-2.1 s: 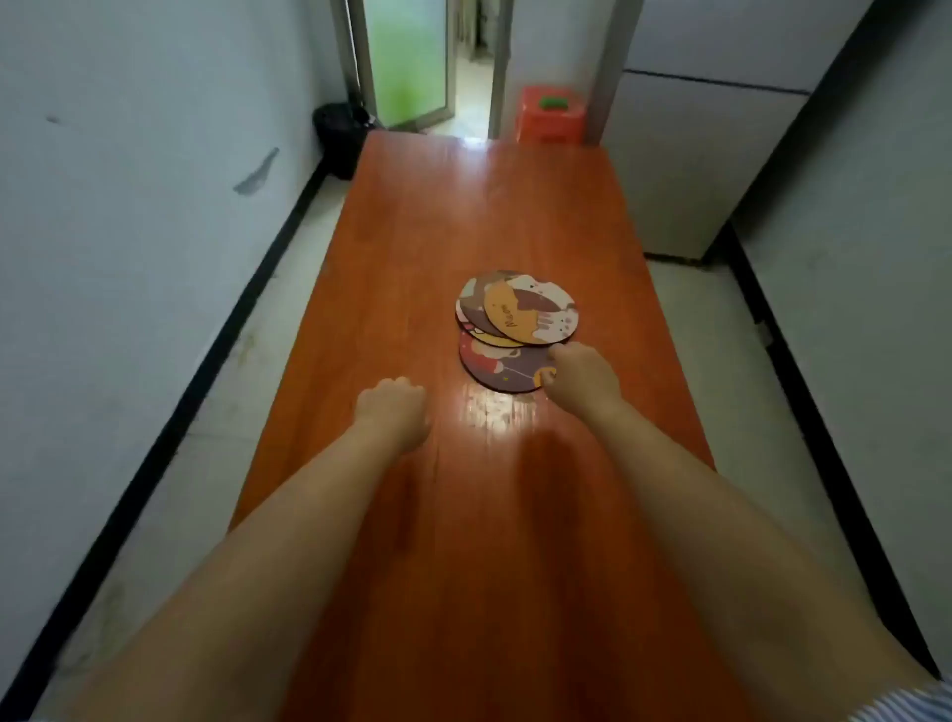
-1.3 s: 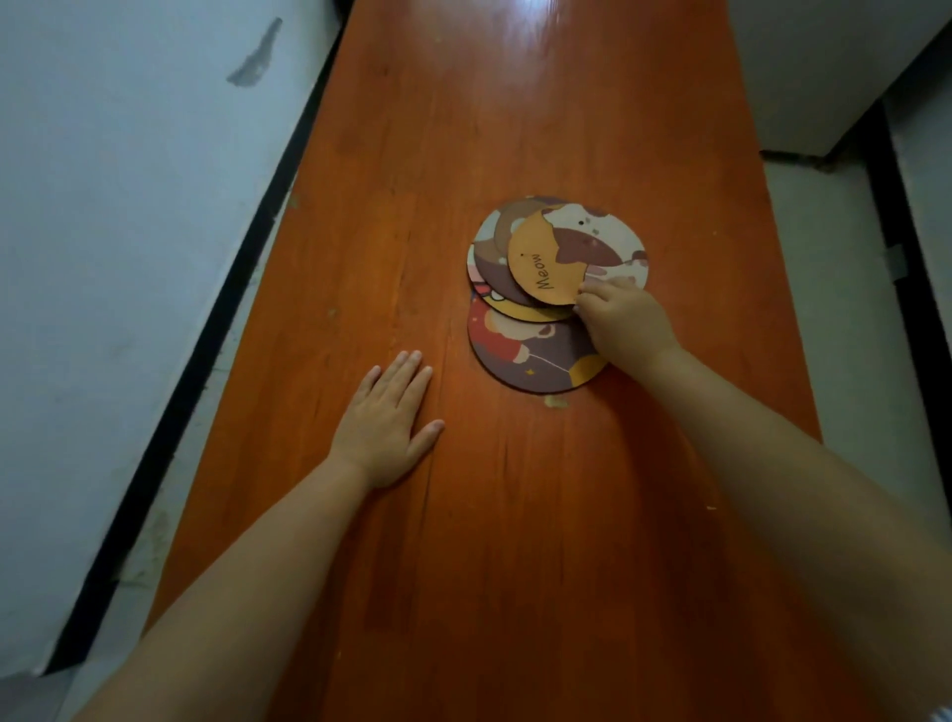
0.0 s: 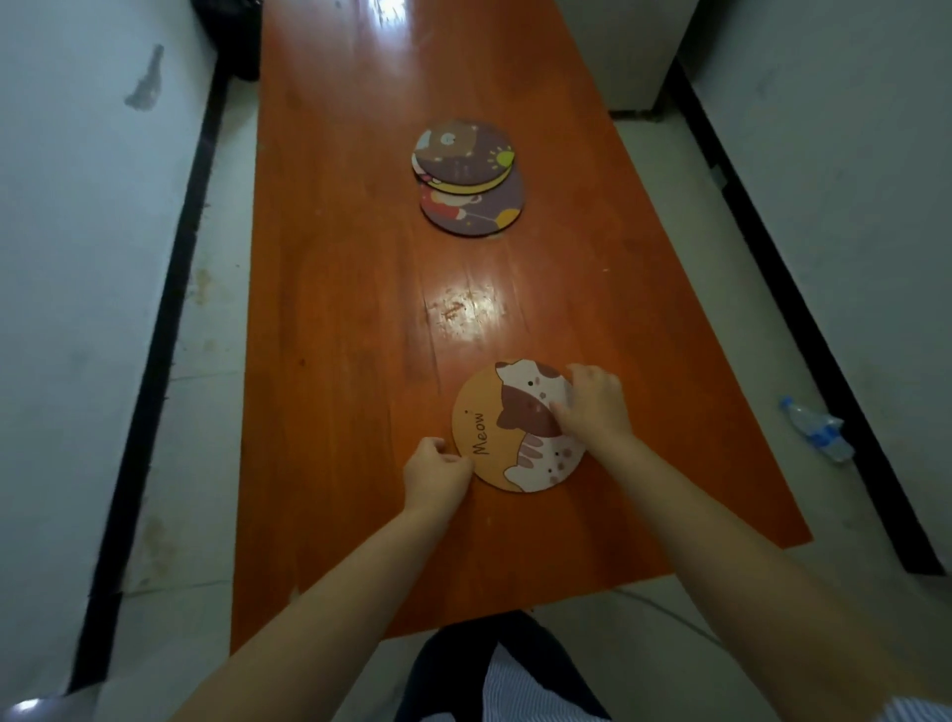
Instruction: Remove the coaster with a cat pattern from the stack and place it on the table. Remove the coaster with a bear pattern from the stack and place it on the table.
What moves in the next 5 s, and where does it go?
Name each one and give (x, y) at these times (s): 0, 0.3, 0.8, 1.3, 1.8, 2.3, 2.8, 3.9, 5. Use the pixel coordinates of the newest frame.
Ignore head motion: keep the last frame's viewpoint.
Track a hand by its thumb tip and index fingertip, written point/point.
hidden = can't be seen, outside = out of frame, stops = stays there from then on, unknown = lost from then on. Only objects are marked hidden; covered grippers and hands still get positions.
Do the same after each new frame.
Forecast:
orange cat coaster: (519, 426) (530, 433) (514, 474) (517, 477) (533, 474) stops
brown bear and sun coaster: (464, 153) (464, 153) (464, 153) (464, 153) (464, 153) (464, 153) (464, 153) (462, 152) (317, 279)
left hand: (465, 459)/(442, 440) (476, 442)/(462, 426) (447, 442)/(449, 433) (446, 450)/(439, 429) (190, 437)/(194, 432) (118, 358)/(141, 339) (265, 187)/(273, 185) (353, 125)/(382, 131) (307, 245)/(329, 248)
right hand: (554, 399)/(568, 371) (585, 410)/(601, 420) (564, 491)/(593, 507) (569, 494)/(600, 514) (335, 403)/(342, 365) (281, 344)/(309, 329) (380, 191)/(398, 196) (432, 168)/(454, 164) (291, 333)/(296, 340)

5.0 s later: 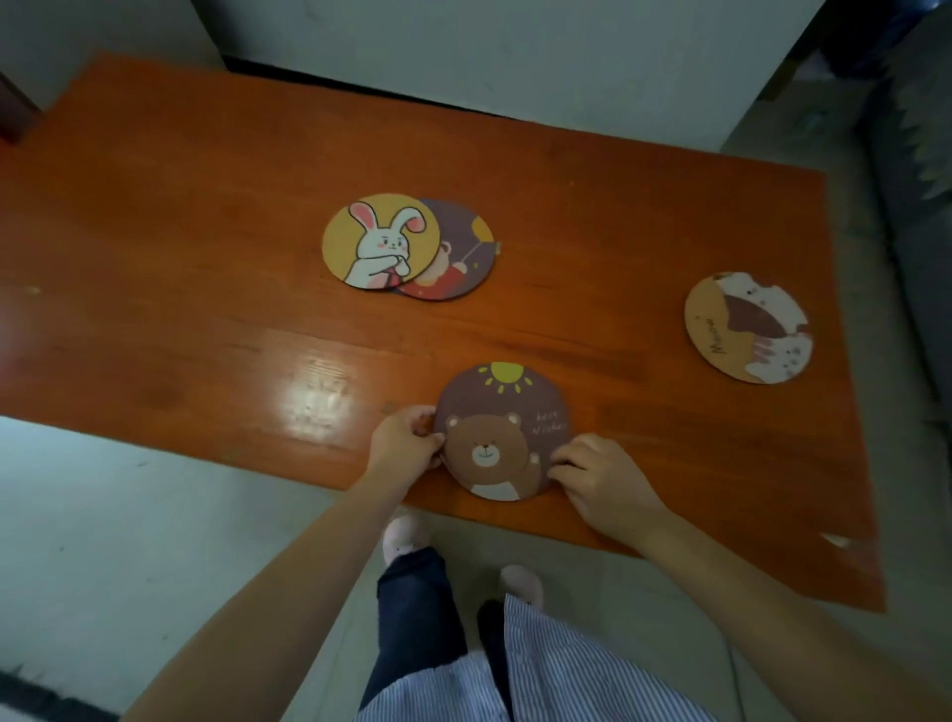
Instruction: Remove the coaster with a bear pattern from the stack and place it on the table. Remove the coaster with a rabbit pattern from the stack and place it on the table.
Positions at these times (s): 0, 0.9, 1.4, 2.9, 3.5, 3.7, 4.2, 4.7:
brown bear and sun coaster: (503, 430) (522, 441) (520, 440) stops
yellow rabbit coaster: (381, 241) (381, 241) (381, 241) (246, 279) (185, 350) (196, 366) (196, 363) (203, 360)
left hand: (437, 435)/(438, 416) (455, 419)/(463, 401) (453, 416)/(445, 409) (145, 301)/(148, 296) (138, 325)/(157, 328) (138, 328)/(162, 332) (128, 327)/(154, 332) (21, 301)/(40, 304)
right hand: (564, 476)/(554, 482) (590, 423)/(591, 429) (580, 422)/(590, 404) (238, 319)/(239, 327) (226, 334)/(256, 326) (246, 345)/(289, 332) (276, 338)/(284, 338) (132, 305)/(147, 289)

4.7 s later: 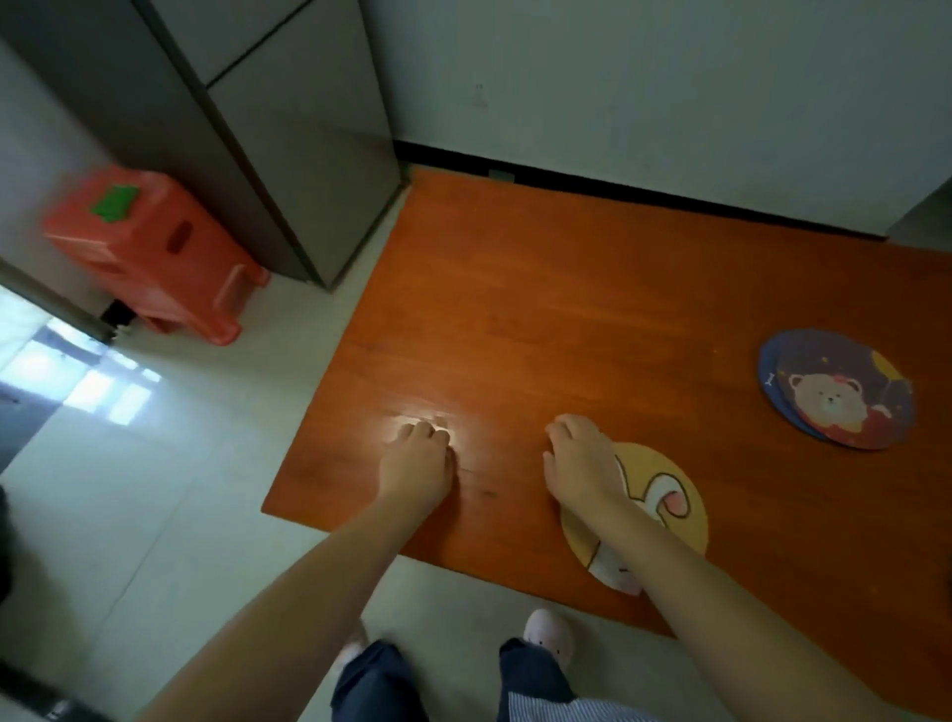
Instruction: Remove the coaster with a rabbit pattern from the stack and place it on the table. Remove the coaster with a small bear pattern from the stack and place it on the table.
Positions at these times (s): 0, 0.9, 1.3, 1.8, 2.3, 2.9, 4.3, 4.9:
small bear and balloon coaster: (845, 389) (845, 389) (845, 389) (845, 389) (845, 389) (846, 382) (445, 302) (448, 321)
left hand: (446, 441)/(441, 438) (221, 244)/(237, 241) (350, 167)/(367, 169) (544, 232)/(554, 236) (630, 296)/(645, 301) (631, 300)/(649, 307) (471, 262)/(499, 266) (492, 281)/(490, 281)
right hand: (551, 446)/(547, 424) (325, 247)/(342, 242) (424, 203)/(443, 200) (582, 282)/(601, 290) (737, 358)/(756, 380) (787, 382)/(796, 383) (450, 343)/(447, 338) (453, 359)/(469, 372)

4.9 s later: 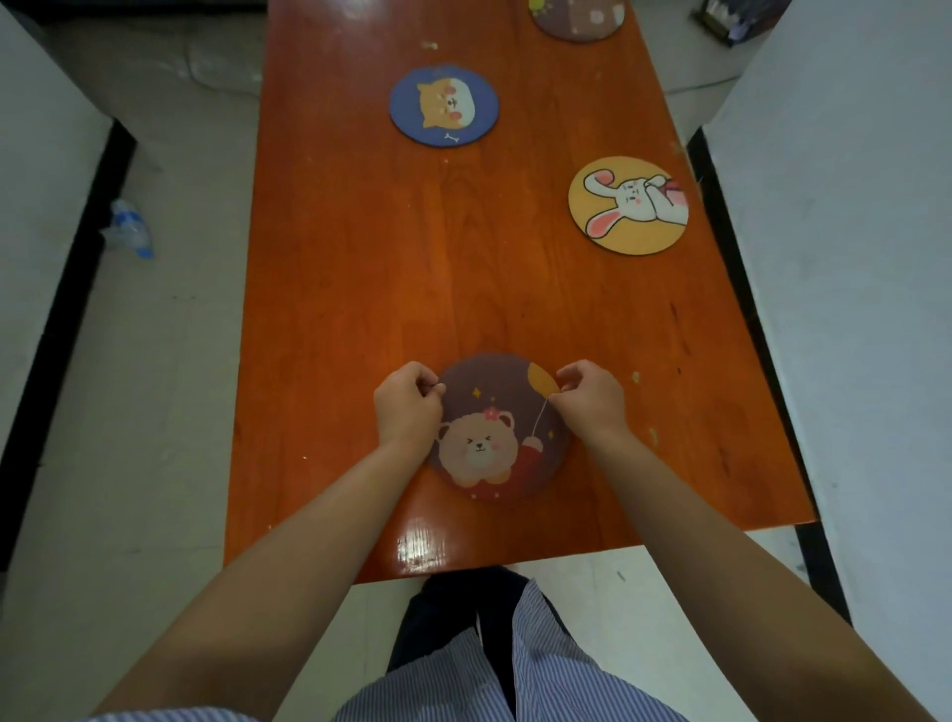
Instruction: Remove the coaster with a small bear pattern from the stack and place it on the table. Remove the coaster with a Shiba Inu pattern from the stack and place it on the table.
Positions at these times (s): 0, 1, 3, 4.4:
blue Shiba Inu coaster: (443, 106) (443, 106) (431, 64) (338, 68)
left hand: (435, 381)/(433, 385) (360, 373)/(359, 360) (354, 29)/(376, 34) (357, 74)/(345, 55)
right hand: (559, 390)/(559, 373) (454, 345)/(462, 335) (435, 113)/(446, 119) (384, 131)/(410, 136)

